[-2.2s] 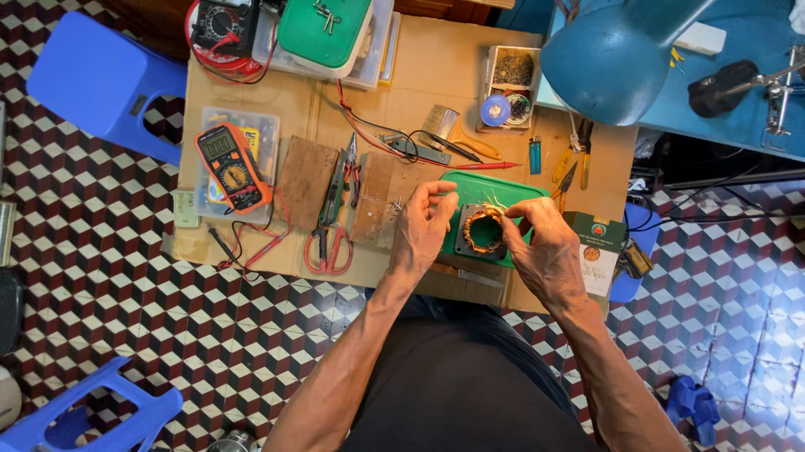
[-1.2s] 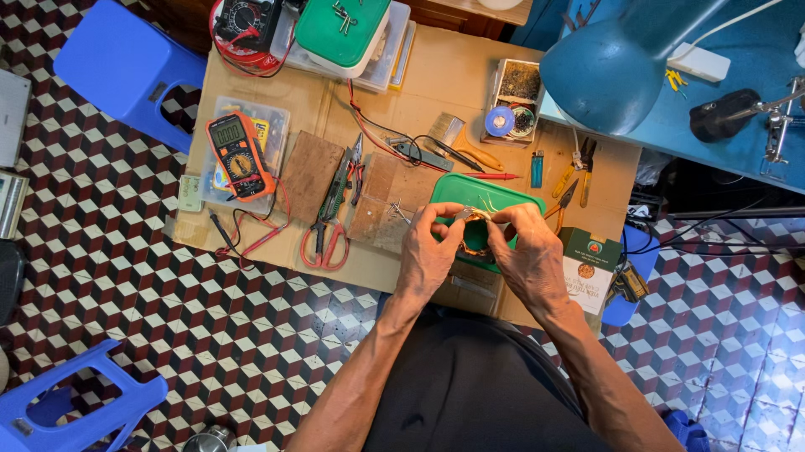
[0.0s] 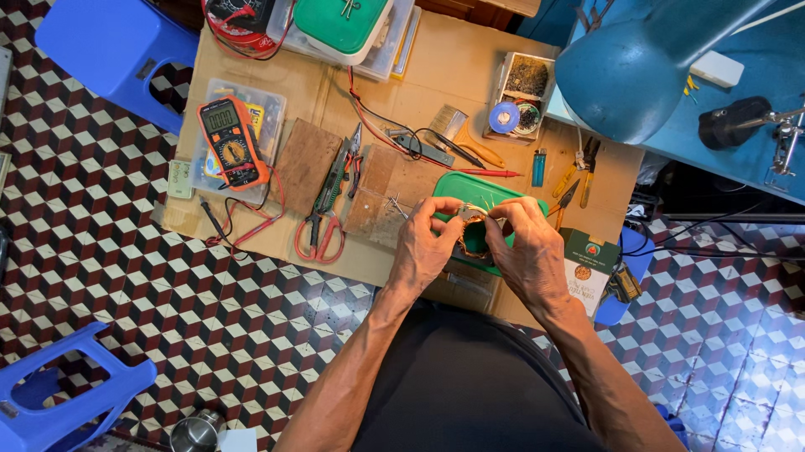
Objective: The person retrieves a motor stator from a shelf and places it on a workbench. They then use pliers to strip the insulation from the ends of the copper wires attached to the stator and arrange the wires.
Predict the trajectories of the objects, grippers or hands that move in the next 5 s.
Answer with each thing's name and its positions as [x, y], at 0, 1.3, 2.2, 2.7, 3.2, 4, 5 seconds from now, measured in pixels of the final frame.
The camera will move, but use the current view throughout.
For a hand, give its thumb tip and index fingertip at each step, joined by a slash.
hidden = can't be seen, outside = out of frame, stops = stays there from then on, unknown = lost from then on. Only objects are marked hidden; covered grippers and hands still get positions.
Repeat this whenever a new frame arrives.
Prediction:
left hand: [461, 218]/[455, 206] [464, 212]/[460, 209] [461, 209]/[457, 209] [464, 210]/[460, 208] [457, 219]/[453, 206] [468, 229]/[472, 214] [496, 113]/[506, 96]
right hand: [486, 222]/[496, 217] [490, 228]/[498, 221] [489, 225]/[497, 220] [491, 224]/[500, 219] [498, 225]/[506, 222] [497, 244]/[505, 240] [491, 238]/[498, 239]

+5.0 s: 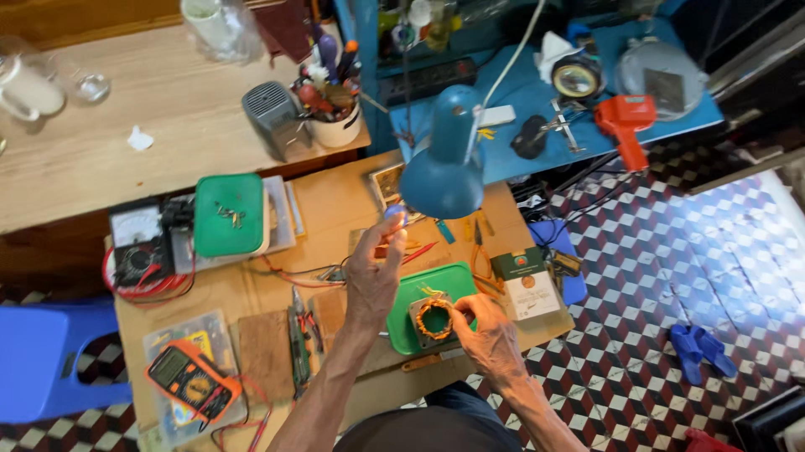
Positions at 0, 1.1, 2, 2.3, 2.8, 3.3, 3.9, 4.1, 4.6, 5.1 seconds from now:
left hand: [400, 235]/[399, 218] [385, 307]/[386, 299] [415, 313]/[415, 305] [421, 313]/[420, 301] [415, 307]/[415, 300] [423, 306]/[421, 304] [420, 312]/[415, 285] [427, 310]/[426, 288] [425, 308]/[433, 289] [427, 302]/[436, 291]

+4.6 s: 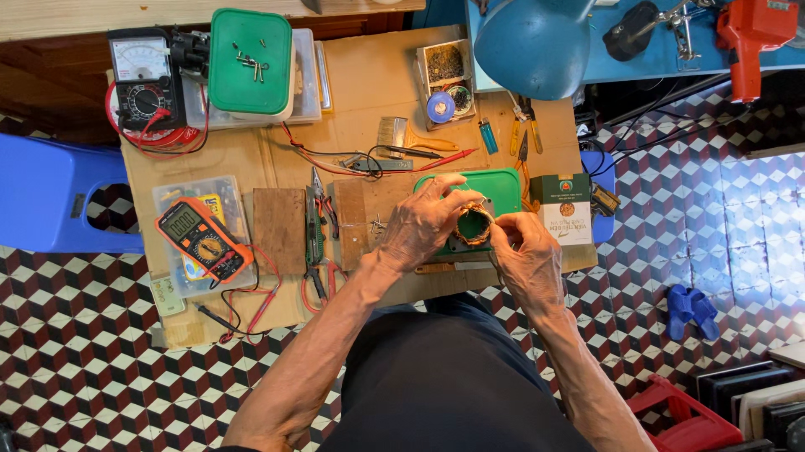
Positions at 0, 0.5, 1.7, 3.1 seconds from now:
left hand: [460, 218]/[476, 197] [463, 212]/[476, 201] [448, 191]/[452, 184] [458, 192]/[455, 201]
right hand: [494, 228]/[498, 228] [493, 229]/[497, 228] [479, 238]/[483, 232] [481, 228]/[485, 221]

